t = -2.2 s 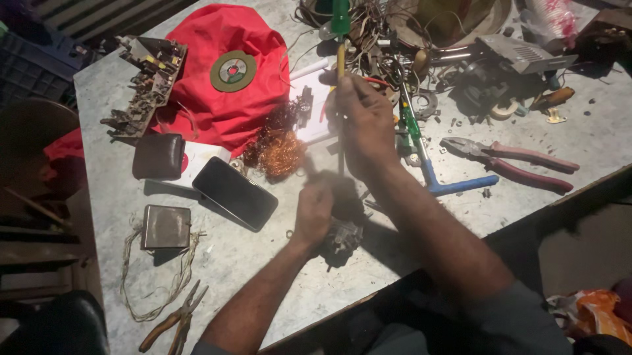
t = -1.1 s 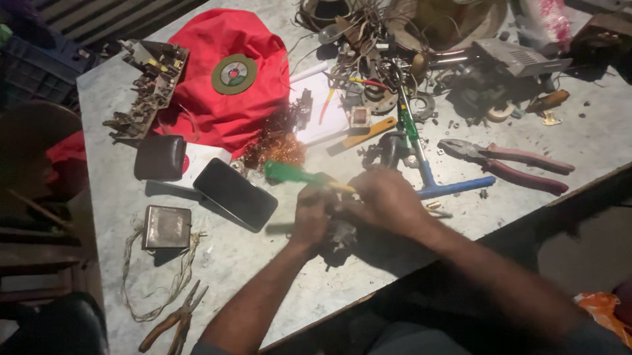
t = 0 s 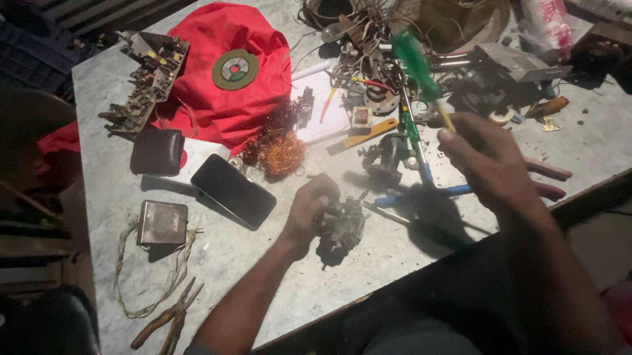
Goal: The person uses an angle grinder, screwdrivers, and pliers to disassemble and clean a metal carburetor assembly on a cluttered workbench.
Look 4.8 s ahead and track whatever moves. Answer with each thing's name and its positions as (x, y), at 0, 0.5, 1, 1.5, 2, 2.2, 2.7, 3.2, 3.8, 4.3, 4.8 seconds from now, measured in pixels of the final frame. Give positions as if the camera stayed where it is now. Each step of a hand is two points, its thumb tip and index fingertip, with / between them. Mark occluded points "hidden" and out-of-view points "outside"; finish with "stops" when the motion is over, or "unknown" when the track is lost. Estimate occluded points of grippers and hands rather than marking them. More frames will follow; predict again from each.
long yellow-shaft screwdriver with green handle: (449, 126) (377, 189) (374, 184) (370, 175) (384, 156) (375, 150) (479, 135) (555, 227) (485, 229) (481, 231) (416, 294)
grey metal carburetor: (341, 219) (345, 222) (344, 210) (347, 210) (347, 197) (345, 198) (338, 199) (336, 192) (334, 194) (337, 193) (334, 199)
left hand: (327, 199)/(333, 199) (346, 214)/(344, 196) (355, 229)/(353, 189) (362, 236)/(354, 195) (359, 235)/(336, 168) (357, 233)/(330, 170) (355, 224)/(323, 170) (347, 213)/(328, 165) (343, 209)/(338, 169) (337, 216)/(341, 169) (353, 206)/(348, 189)
right hand: (441, 137)/(437, 130) (373, 213)/(368, 191) (366, 204)/(361, 185) (364, 196)/(362, 188) (369, 173)/(359, 168) (363, 170)/(355, 165) (487, 161)/(467, 156) (571, 232)/(538, 256) (497, 272)/(474, 253) (496, 313)/(466, 256) (436, 337)/(424, 285)

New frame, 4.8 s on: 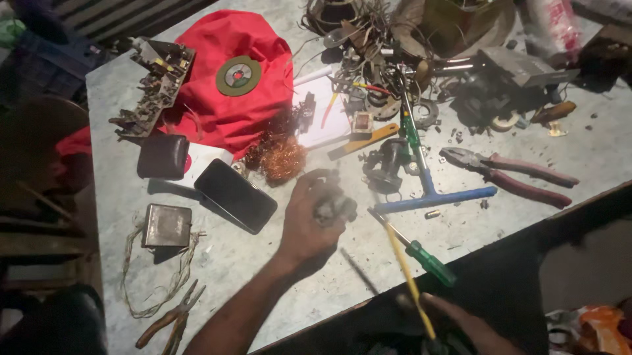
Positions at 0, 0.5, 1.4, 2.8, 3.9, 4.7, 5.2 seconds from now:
long yellow-shaft screwdriver with green handle: (417, 301) (398, 302) (431, 229) (388, 183) (427, 260) (429, 286) (429, 287)
grey metal carburetor: (331, 204) (324, 199) (350, 213) (353, 226) (338, 196) (340, 207) (339, 211)
left hand: (350, 212)/(345, 195) (340, 201)/(335, 192) (348, 221)/(347, 200) (357, 232)/(355, 217) (349, 211)/(344, 189) (359, 225)/(352, 199) (364, 225)/(350, 208)
right hand: (436, 346)/(425, 292) (428, 345)/(412, 317) (403, 285)/(405, 260) (386, 224)/(374, 233) (455, 310)/(456, 276) (483, 344)/(469, 308) (488, 350)/(473, 314)

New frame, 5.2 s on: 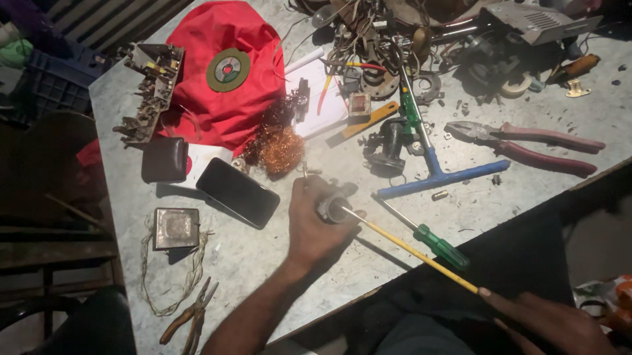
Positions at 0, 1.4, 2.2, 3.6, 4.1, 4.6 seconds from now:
long yellow-shaft screwdriver with green handle: (441, 269) (461, 291) (468, 291) (489, 267) stops
left hand: (360, 215)/(344, 199) (354, 208)/(335, 195) (347, 206)/(333, 194) stops
right hand: (507, 330)/(489, 295) (518, 341)/(503, 311) (523, 332)/(507, 308) (555, 334)/(545, 291) (547, 313)/(550, 273) (537, 319)/(544, 268)

